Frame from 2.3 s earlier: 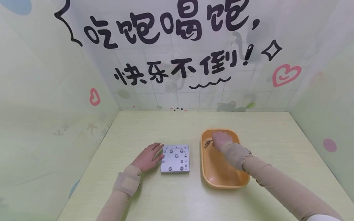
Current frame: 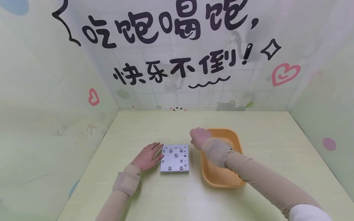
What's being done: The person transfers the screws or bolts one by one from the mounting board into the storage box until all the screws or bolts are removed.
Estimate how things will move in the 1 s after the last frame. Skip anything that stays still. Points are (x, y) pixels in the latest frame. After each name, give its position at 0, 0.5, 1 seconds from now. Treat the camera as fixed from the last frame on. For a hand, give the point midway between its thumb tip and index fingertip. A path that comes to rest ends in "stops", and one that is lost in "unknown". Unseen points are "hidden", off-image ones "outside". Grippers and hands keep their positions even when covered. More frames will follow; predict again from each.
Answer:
right hand: (189, 141) (182, 146) (178, 154)

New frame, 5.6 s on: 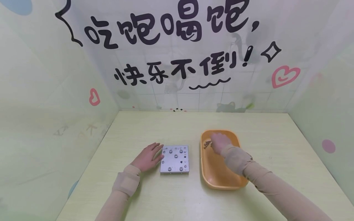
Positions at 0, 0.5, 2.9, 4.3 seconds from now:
right hand: (209, 145) (210, 148) (186, 153) (182, 166)

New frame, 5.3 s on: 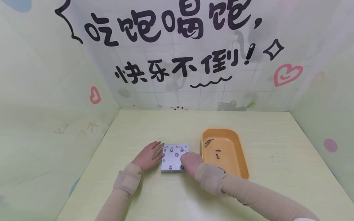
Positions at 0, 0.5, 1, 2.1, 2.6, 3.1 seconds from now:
small dark metal screw: (185, 164) (185, 164) hidden (207, 146) (213, 144) (213, 144)
right hand: (182, 165) (181, 165) (184, 159) (203, 144) (210, 144) (210, 146)

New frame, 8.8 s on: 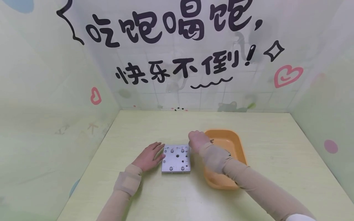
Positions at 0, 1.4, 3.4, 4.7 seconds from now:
metal bolt: (190, 145) (214, 146) hidden hidden
right hand: (187, 142) (211, 144) (183, 140) unknown

